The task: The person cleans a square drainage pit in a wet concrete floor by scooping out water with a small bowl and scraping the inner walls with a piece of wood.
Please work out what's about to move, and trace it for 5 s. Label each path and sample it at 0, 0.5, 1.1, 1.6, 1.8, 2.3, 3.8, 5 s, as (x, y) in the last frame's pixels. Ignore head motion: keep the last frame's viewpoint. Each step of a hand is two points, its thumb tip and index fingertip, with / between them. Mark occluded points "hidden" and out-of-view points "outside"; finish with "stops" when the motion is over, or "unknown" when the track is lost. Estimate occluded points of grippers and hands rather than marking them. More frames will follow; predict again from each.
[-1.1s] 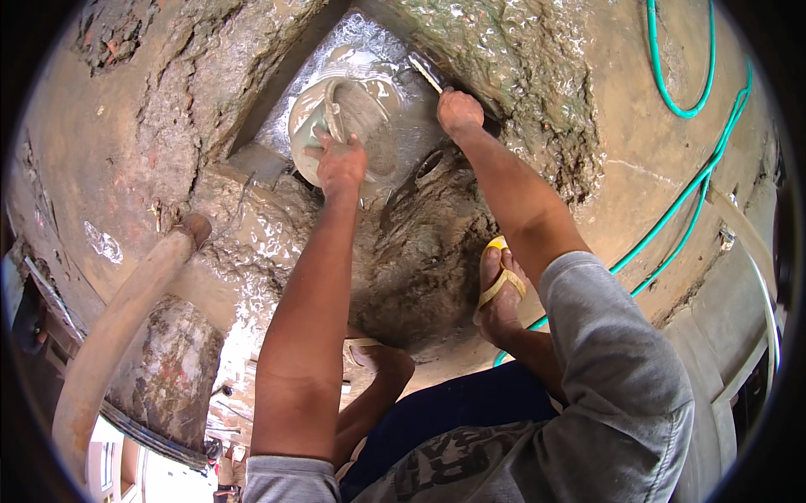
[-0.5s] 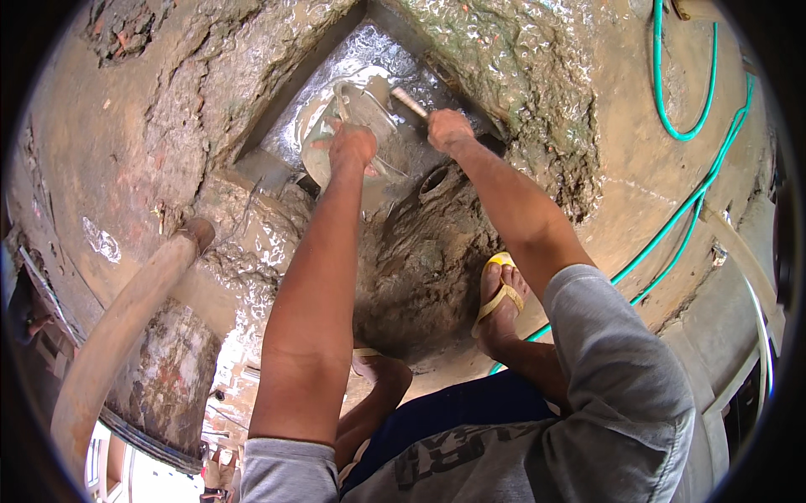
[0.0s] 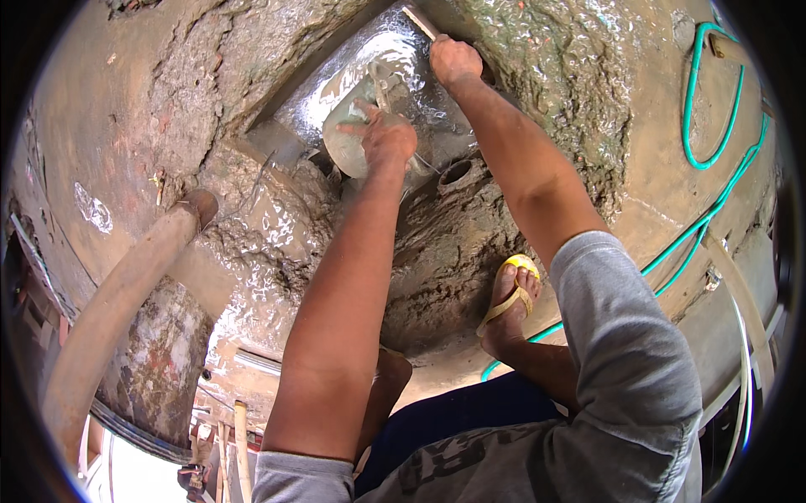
small muddy bucket with wire handle: (369, 130) (370, 122) (364, 117) (371, 129) (364, 129) (372, 135) (361, 150) (308, 130)
flat piece of wood: (422, 25) (417, 70) (469, 88) (434, 100) (420, 105) (435, 102) hidden hidden
left hand: (400, 127)/(367, 113) (397, 121)/(361, 96) (378, 126)/(356, 86) (388, 140)/(368, 103) (379, 132)/(361, 105) (402, 135)/(366, 110) (310, 164)/(296, 132) (235, 149)/(231, 126)
right hand: (440, 53)/(442, 56) (438, 97)/(439, 98) (485, 111)/(485, 119) (434, 137)/(439, 132) (429, 136)/(429, 134) (441, 130)/(440, 135) (416, 76)/(413, 77) (399, 160)/(399, 160)

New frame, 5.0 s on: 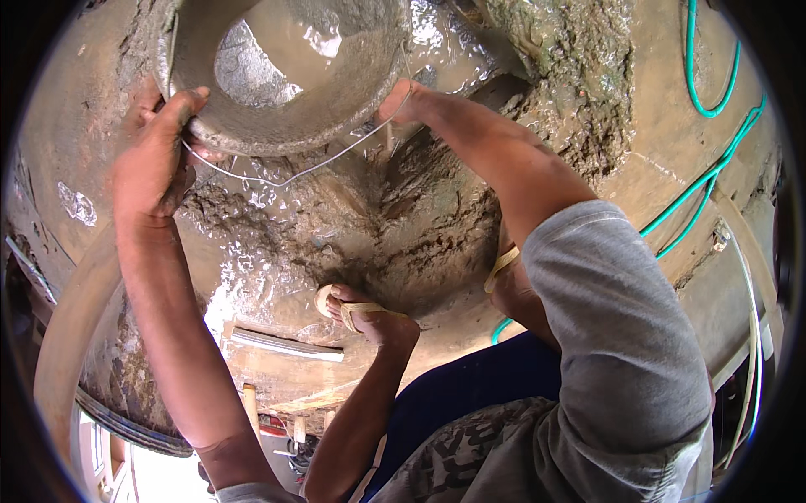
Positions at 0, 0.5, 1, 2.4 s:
small muddy bucket with wire handle: (285, 63) (322, 75) (361, 74) (350, 70)
flat piece of wood: hidden hidden (441, 47) (418, 65)
left hand: (204, 89)/(201, 70) (256, 101)/(246, 75) (316, 75)/(301, 44) (371, 92)/(349, 51)
right hand: (393, 109)/(393, 109) (427, 110)/(427, 110) (476, 62)/(472, 63) (421, 89)/(423, 87)

